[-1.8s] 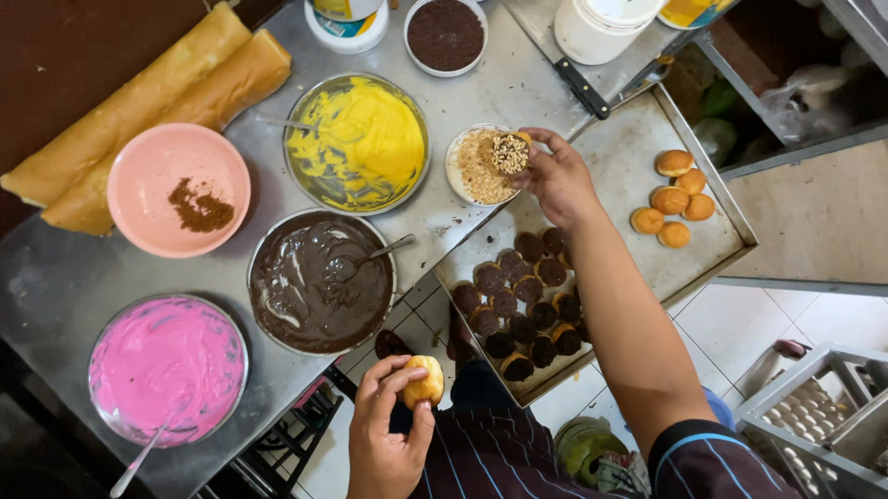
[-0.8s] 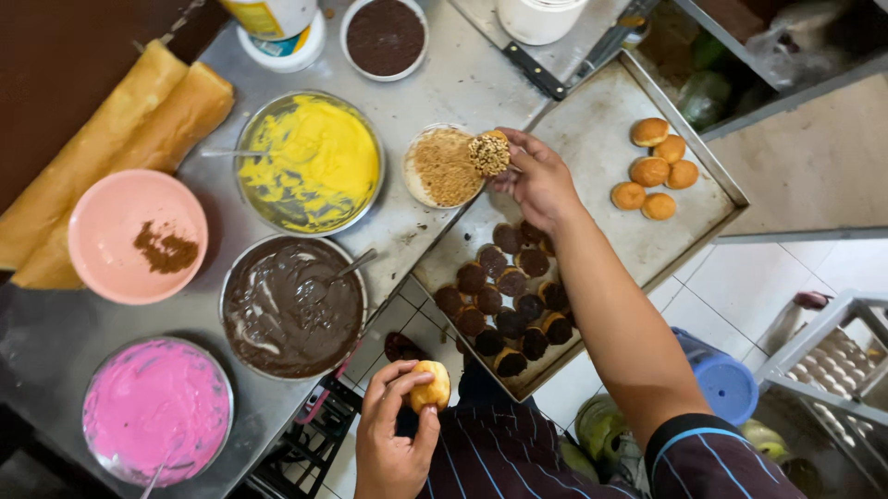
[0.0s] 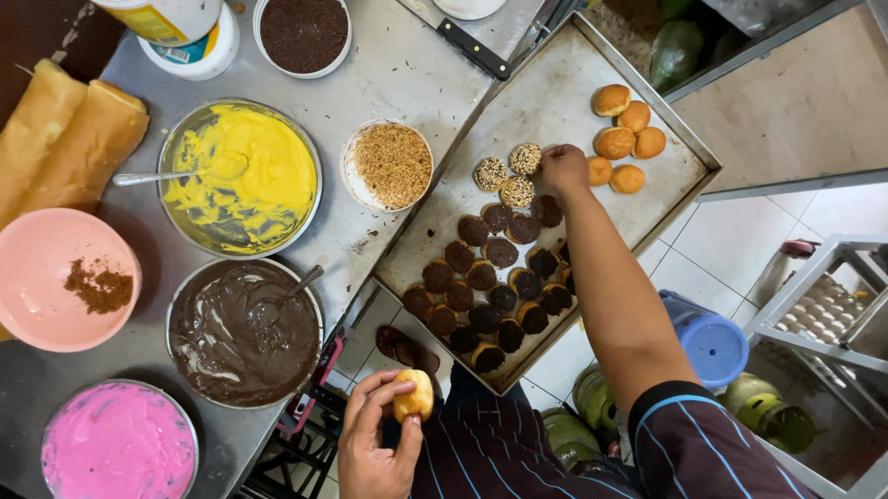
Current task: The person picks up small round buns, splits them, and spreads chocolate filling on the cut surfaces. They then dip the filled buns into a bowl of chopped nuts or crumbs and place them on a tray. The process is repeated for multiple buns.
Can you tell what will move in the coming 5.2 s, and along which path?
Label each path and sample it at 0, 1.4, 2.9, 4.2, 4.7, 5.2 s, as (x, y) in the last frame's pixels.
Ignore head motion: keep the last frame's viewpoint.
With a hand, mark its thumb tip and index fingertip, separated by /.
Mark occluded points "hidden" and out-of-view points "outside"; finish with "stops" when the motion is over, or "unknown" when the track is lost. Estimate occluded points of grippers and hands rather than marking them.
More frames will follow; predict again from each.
small round bun: (526, 158) hidden (503, 144) stops
small round bun: (412, 395) (379, 152) (528, 163) hidden (527, 168) (527, 168)
left hand: (409, 416)/(413, 387) (385, 392)/(379, 366) (402, 392)/(401, 367) (398, 407)/(399, 381) (389, 430)/(383, 408) outside
right hand: (547, 157)/(546, 162) (399, 172)/(377, 158) (524, 138)/(517, 136) (483, 153)/(509, 116) (509, 126)/(534, 112) (384, 376)/(361, 376)

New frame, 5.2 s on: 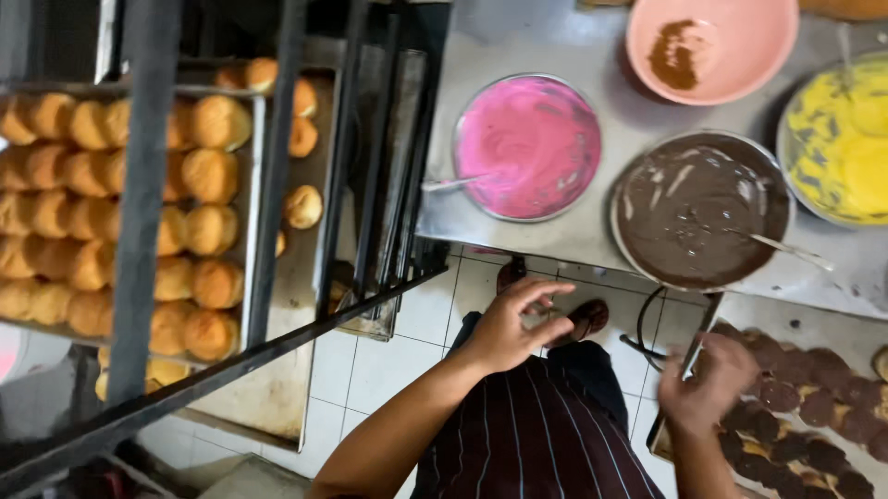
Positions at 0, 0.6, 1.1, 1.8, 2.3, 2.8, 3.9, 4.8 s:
small round bun: hidden (162, 323) (162, 323) (162, 323) (162, 323) (153, 325) (713, 265) (705, 230)
small round bun: hidden (105, 386) (105, 386) (105, 386) (113, 382) (51, 412) (423, 424) (507, 346)
left hand: (566, 327)/(572, 289) (297, 422)/(262, 419) (230, 432)/(207, 432) (140, 435)/(117, 427) (138, 393)/(98, 371) (86, 410)/(25, 411) (438, 453)/(416, 403) (493, 357)/(508, 318)
right hand: (691, 349)/(699, 332) (523, 353)/(507, 344) (279, 443)/(268, 432) (156, 310)/(138, 297) (157, 283)/(151, 266) (125, 353)/(102, 320) (700, 291)/(714, 247) (700, 262)/(708, 218)

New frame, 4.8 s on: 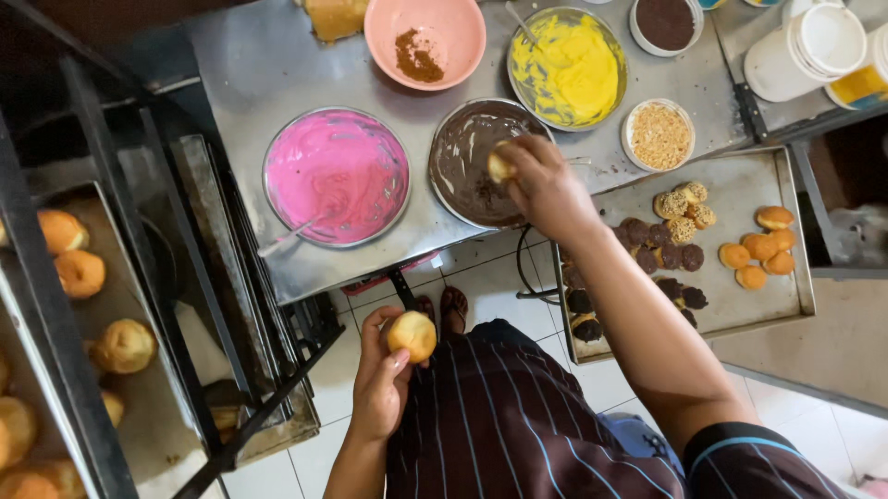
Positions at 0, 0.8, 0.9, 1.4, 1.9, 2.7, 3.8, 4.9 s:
small round bun: (502, 165) (536, 174) (546, 180) (554, 242) (576, 236) (485, 182) (488, 240) (547, 256)
small round bun: (411, 337) (430, 265) (441, 258) (502, 237) (532, 246) (451, 244) (464, 223) (533, 243)
left hand: (404, 354)/(399, 314) (408, 274)/(412, 244) (418, 264)/(423, 234) (479, 248)/(478, 213) (518, 250)/(514, 224) (435, 252)/(428, 233) (452, 232)/(454, 209) (518, 261)/(530, 238)
right hand: (511, 187)/(496, 152) (541, 189)/(547, 163) (556, 196)/(556, 168) (553, 265)/(567, 226) (587, 260)/(571, 239) (490, 187)/(481, 171) (511, 257)/(481, 244) (552, 268)/(552, 228)

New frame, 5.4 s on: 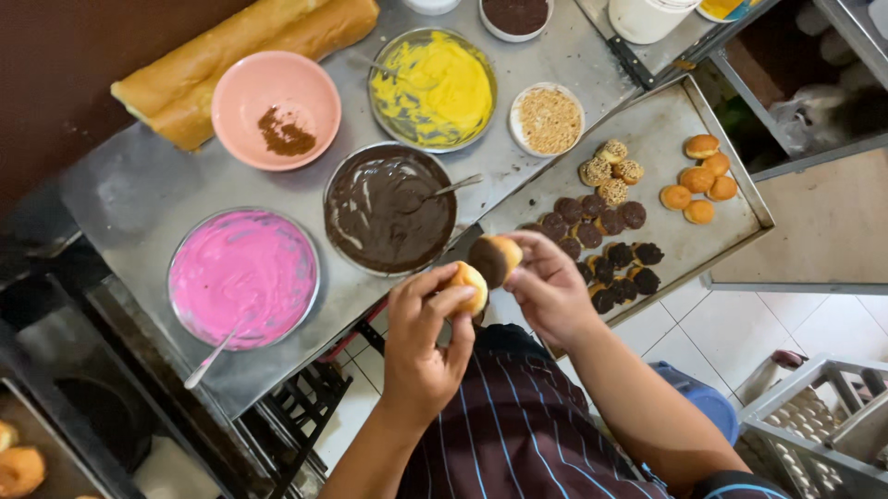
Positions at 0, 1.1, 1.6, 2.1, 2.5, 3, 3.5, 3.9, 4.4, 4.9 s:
small round bun: (495, 259) (543, 137) (576, 129) (656, 137) (621, 162) (638, 142) stops
small round bun: (465, 288) (505, 263) (512, 267) (514, 274) (522, 278) (556, 225) (593, 155) (535, 101) (547, 106) (575, 122)
left hand: (467, 308)/(473, 290) (509, 262)/(518, 246) (517, 267)/(528, 250) (525, 271)/(535, 258) (536, 272)/(544, 264) (556, 213)/(552, 199) (561, 224)/(557, 205) (517, 266)/(517, 250) (516, 264)/(518, 248) (523, 263)/(527, 247)
right hand: (506, 275)/(500, 243) (554, 143)/(544, 118) (603, 133)/(592, 118) (669, 149)/(670, 139) (640, 170)/(639, 167) (629, 185)/(624, 167) (603, 163)/(617, 138) (546, 118)/(536, 95) (557, 112)/(546, 95) (599, 119)/(592, 106)

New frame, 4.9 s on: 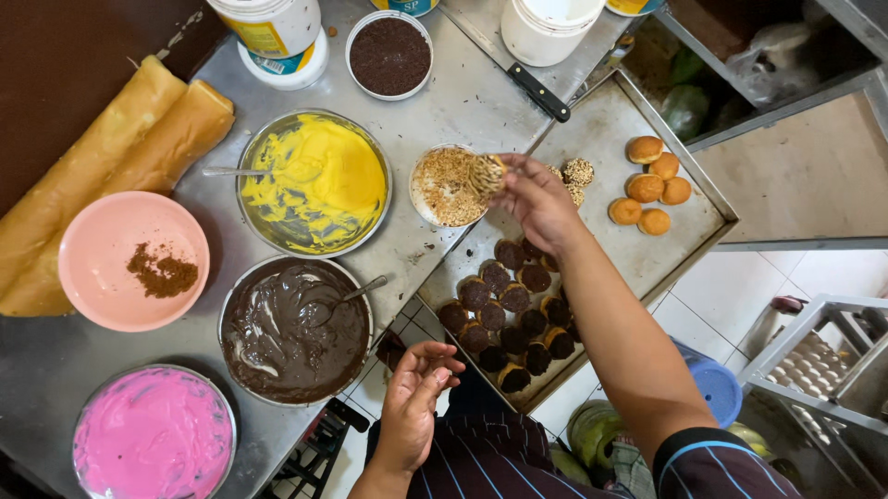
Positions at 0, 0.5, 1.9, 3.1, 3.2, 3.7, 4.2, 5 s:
small round bun: (484, 176) (472, 160) (566, 176) (576, 175) stops
left hand: (443, 372)/(446, 350) (448, 373)/(449, 352) (462, 368)/(462, 353) outside outside outside outside outside
right hand: (505, 178)/(496, 161) (482, 171)/(472, 153) (572, 151)/(562, 145) (419, 426)/(396, 416) (409, 444)/(384, 437) outside outside outside

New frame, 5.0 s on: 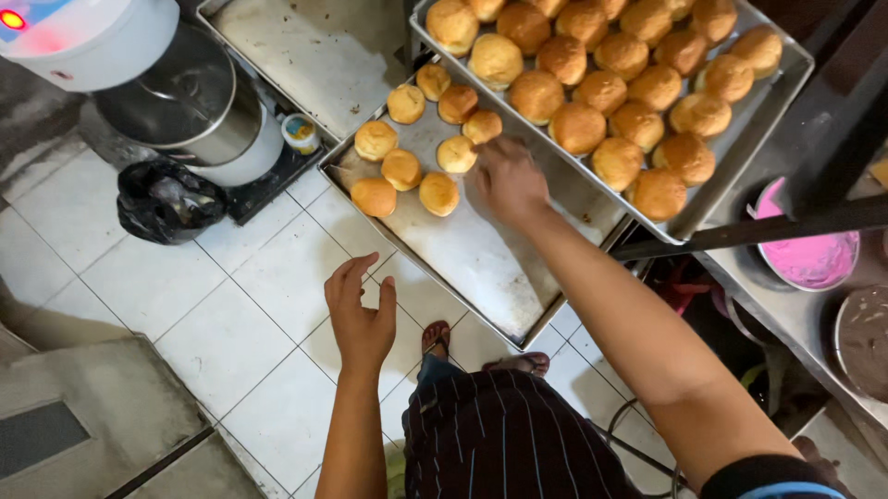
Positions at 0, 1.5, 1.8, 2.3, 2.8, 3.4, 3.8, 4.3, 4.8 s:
small round bun: (481, 128) (847, 349) outside (866, 355) outside outside outside outside outside
small round bun: (373, 195) (612, 370) (692, 366) (758, 378) (842, 364) (849, 363) outside outside outside
left hand: (388, 285)/(380, 259) (629, 407)/(601, 342) (702, 399)/(683, 345) (753, 380)/(740, 346) (838, 365)/(822, 341) (827, 353)/(836, 337) outside outside outside
right hand: (482, 175)/(477, 155) (843, 370)/(851, 335) outside (863, 368)/(862, 341) outside outside outside outside outside

